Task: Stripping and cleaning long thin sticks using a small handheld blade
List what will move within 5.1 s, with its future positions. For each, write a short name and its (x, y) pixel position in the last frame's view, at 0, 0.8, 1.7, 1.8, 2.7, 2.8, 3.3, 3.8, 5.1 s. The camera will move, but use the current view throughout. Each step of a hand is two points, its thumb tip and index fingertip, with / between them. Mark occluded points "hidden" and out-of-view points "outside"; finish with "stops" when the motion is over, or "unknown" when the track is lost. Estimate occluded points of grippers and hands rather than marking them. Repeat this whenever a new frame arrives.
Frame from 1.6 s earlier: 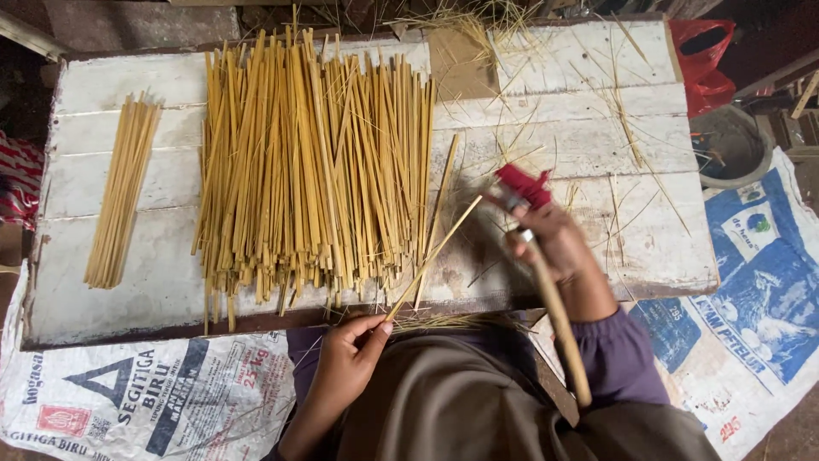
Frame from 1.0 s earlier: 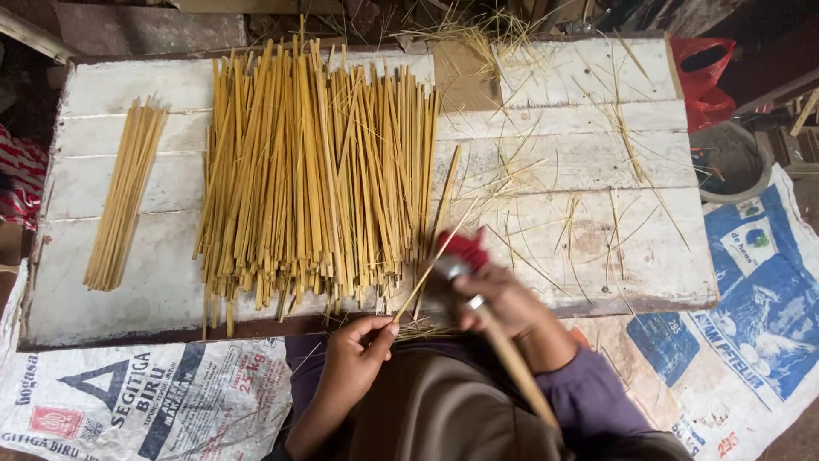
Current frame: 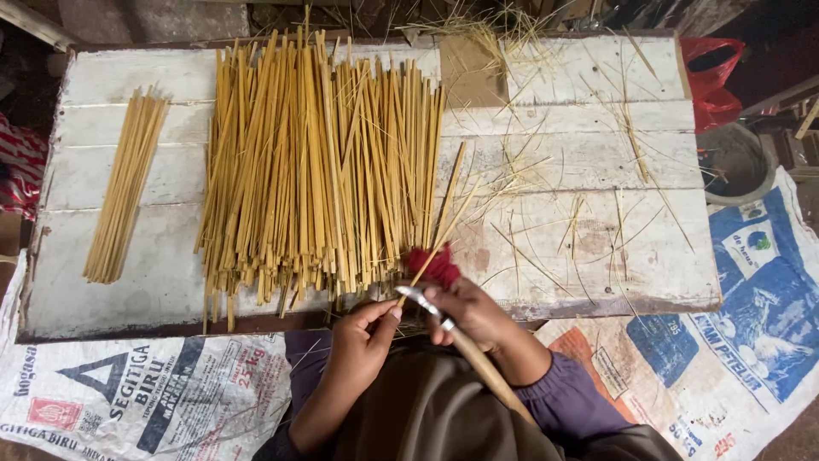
small knife with long wooden handle: (470, 351) (483, 336) (461, 344) (465, 345) (462, 341) (463, 339) (472, 329) (475, 324) (516, 328)
thin bamboo stick: (438, 246) (443, 259) (449, 249) (446, 254) (447, 247) (445, 252) (438, 257) (432, 265) (439, 274)
left hand: (398, 314)/(401, 300) (401, 321)/(404, 314) (398, 315)/(399, 311) (397, 318)/(398, 312) (395, 310)/(395, 299) (395, 311)/(394, 302) (394, 307)/(394, 294) (388, 309)/(389, 297) (383, 305)/(394, 294)
right hand: (426, 294)/(402, 293) (439, 285)/(422, 275) (419, 297)/(405, 275) (420, 296)/(397, 277) (422, 296)/(400, 271) (421, 296)/(399, 276) (431, 280)/(414, 263) (435, 276)/(422, 267) (490, 259)/(471, 256)

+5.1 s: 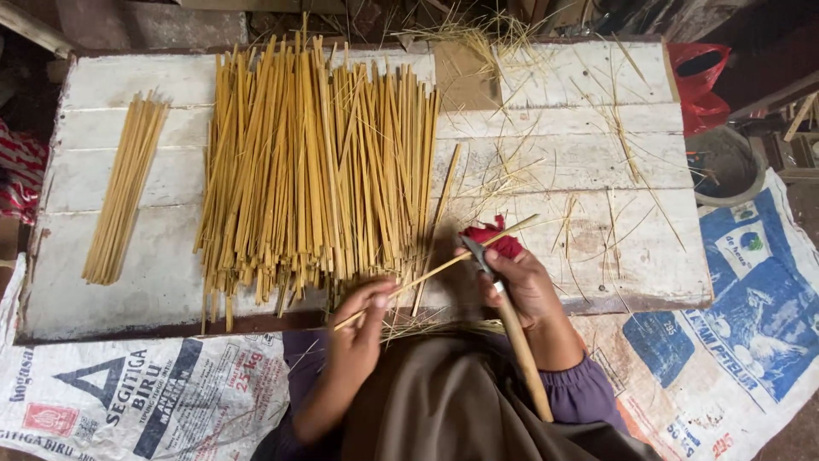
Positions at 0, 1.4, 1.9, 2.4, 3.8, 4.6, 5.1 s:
small knife with long wooden handle: (512, 323) (530, 284) (522, 305) (464, 345) (449, 338) (476, 320) (455, 337)
thin bamboo stick: (436, 270) (450, 266) (433, 270) (436, 269) (437, 262) (408, 292) (395, 303)
left hand: (382, 300)/(392, 290) (401, 327)/(405, 326) (393, 334)/(397, 332) (396, 327)/(401, 325) (389, 310)/(386, 310) (397, 313)/(394, 291) (388, 314)/(389, 310)
right hand: (486, 255)/(468, 253) (504, 209)/(485, 195) (488, 235)/(476, 204) (428, 300)/(406, 270) (412, 300)/(406, 300) (441, 270)/(425, 248) (418, 296)/(399, 276)

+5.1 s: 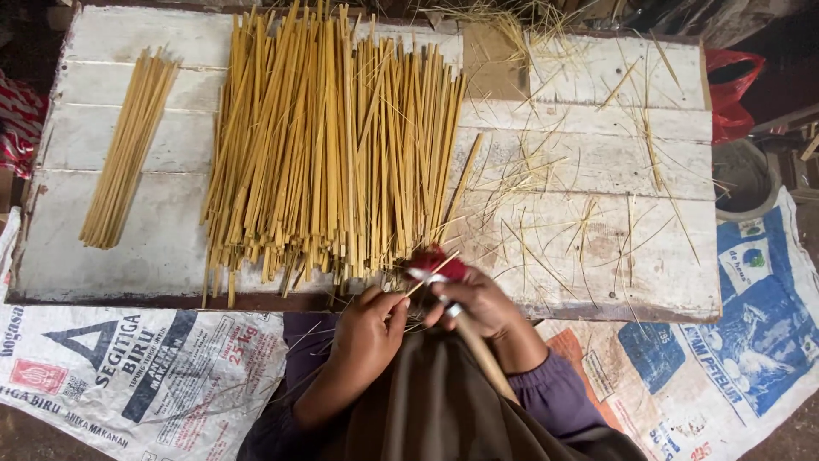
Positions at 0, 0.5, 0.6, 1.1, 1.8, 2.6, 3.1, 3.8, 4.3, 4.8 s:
small knife with long wooden handle: (468, 334) (526, 321) (539, 326) (525, 325) (518, 329) (489, 329) (517, 319) (491, 330) (523, 314) (519, 305)
thin bamboo stick: (409, 293) (410, 309) (395, 302) (458, 274) (452, 272) (431, 276) (444, 273) (450, 267) (435, 243) (421, 276)
left hand: (401, 304)/(403, 300) (409, 315)/(406, 310) (393, 310)/(386, 296) (404, 342)/(404, 307) (399, 321)/(400, 323) (391, 313)/(395, 303) (390, 322)/(393, 323) (398, 317)/(400, 322) (382, 298)/(383, 293) (368, 320)/(367, 317)
right hand: (435, 289)/(416, 266) (504, 257)/(490, 228) (528, 252)/(515, 217) (504, 254)/(488, 246) (487, 256)/(468, 237) (454, 276)/(437, 262) (485, 254)/(474, 243) (454, 276)/(440, 265) (499, 235)/(481, 206) (492, 236)/(468, 220)

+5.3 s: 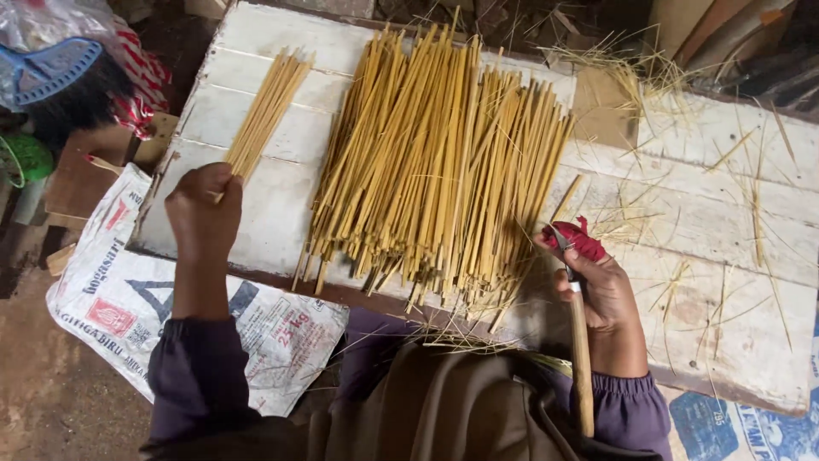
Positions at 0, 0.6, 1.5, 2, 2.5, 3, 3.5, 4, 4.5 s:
small knife with long wooden handle: (580, 329) (618, 361) (657, 385) (580, 397) (609, 385) (599, 382) (654, 346) (573, 384) (572, 380)
thin bamboo stick: (541, 245) (541, 245) (616, 299) (584, 291) (578, 283) (564, 293) (574, 301) (569, 283) (555, 292)
left hand: (235, 180)/(227, 169) (431, 232)/(433, 235) (576, 357)/(569, 302) (527, 333)/(529, 324) (518, 333)/(515, 329) (518, 336)/(514, 335) (517, 341)/(521, 332) (515, 334)/(514, 332) (504, 337)/(507, 333)
right hand: (567, 256)/(557, 235) (618, 291)/(615, 268) (660, 303)/(657, 298) (549, 325)/(536, 323) (597, 307)/(577, 285) (581, 308)/(566, 266) (653, 270)/(649, 267) (543, 321)/(520, 290) (543, 319)/(521, 300)

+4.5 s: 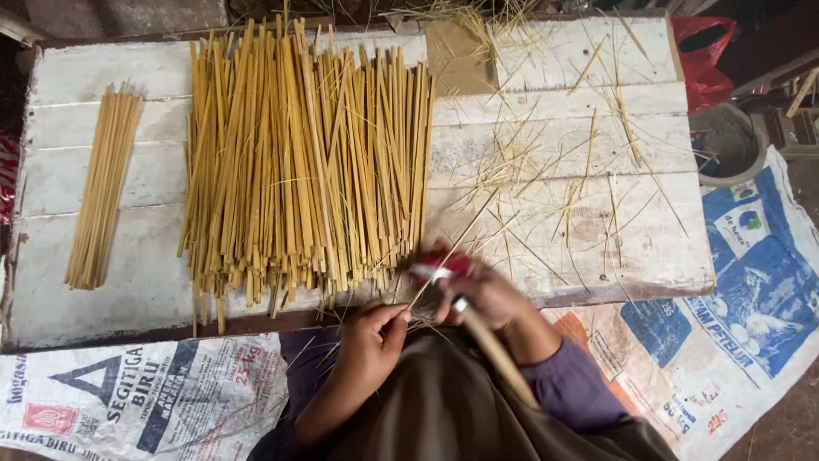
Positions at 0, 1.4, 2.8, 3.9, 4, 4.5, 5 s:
small knife with long wooden handle: (481, 333) (463, 353) (470, 345) (479, 330) (524, 291) stops
thin bamboo stick: (452, 252) (443, 255) (449, 257) (448, 252) (452, 258) (440, 269) (435, 270)
left hand: (406, 314)/(411, 308) (398, 322)/(404, 310) (409, 318)/(412, 306) (410, 324)/(412, 313) (407, 327)/(409, 318) (394, 328)/(393, 324) (395, 318)/(394, 312)
right hand: (440, 283)/(418, 271) (419, 310)/(403, 300) (431, 302)/(409, 287) (437, 283)/(414, 265) (490, 227)/(491, 232) (496, 215)/(491, 210) (493, 221)/(473, 206)

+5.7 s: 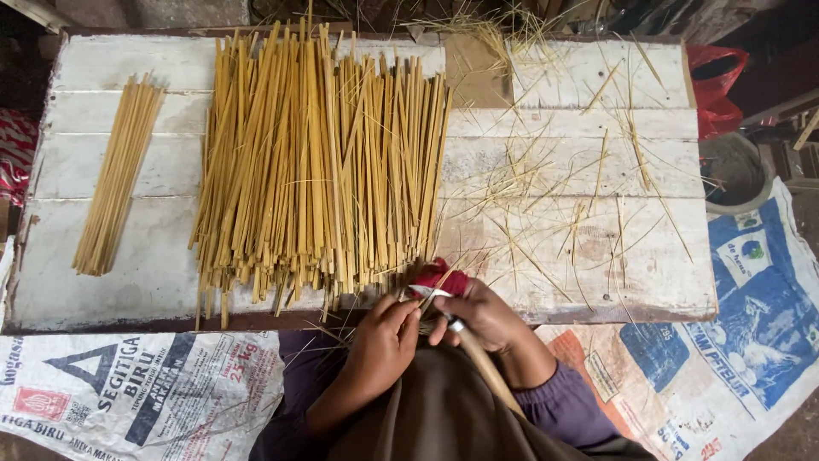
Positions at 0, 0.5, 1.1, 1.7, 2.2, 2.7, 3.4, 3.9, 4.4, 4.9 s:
small knife with long wooden handle: (473, 350) (523, 322) (517, 335) (561, 340) (543, 332) (537, 306) (489, 345) (526, 317) (527, 319) (466, 363)
thin bamboo stick: (416, 309) (427, 310) (445, 300) (371, 247) (449, 274) (452, 277) (450, 272) (448, 282) (446, 273) (440, 270)
left hand: (415, 314)/(418, 301) (429, 316)/(432, 315) (446, 305)/(448, 305) (398, 270)/(405, 258) (336, 333)/(330, 290) (398, 330)/(403, 322) (404, 330)/(408, 324) (405, 336)/(410, 335) (398, 338)/(407, 320) (398, 332)/(409, 322)
right hand: (434, 303)/(421, 298) (492, 261)/(475, 240) (494, 273)/(479, 252) (553, 266)/(540, 242) (522, 255)/(517, 260) (513, 228)/(504, 201) (448, 290)/(430, 262) (491, 244)/(472, 243) (498, 238)/(476, 216) (423, 316)/(402, 297)

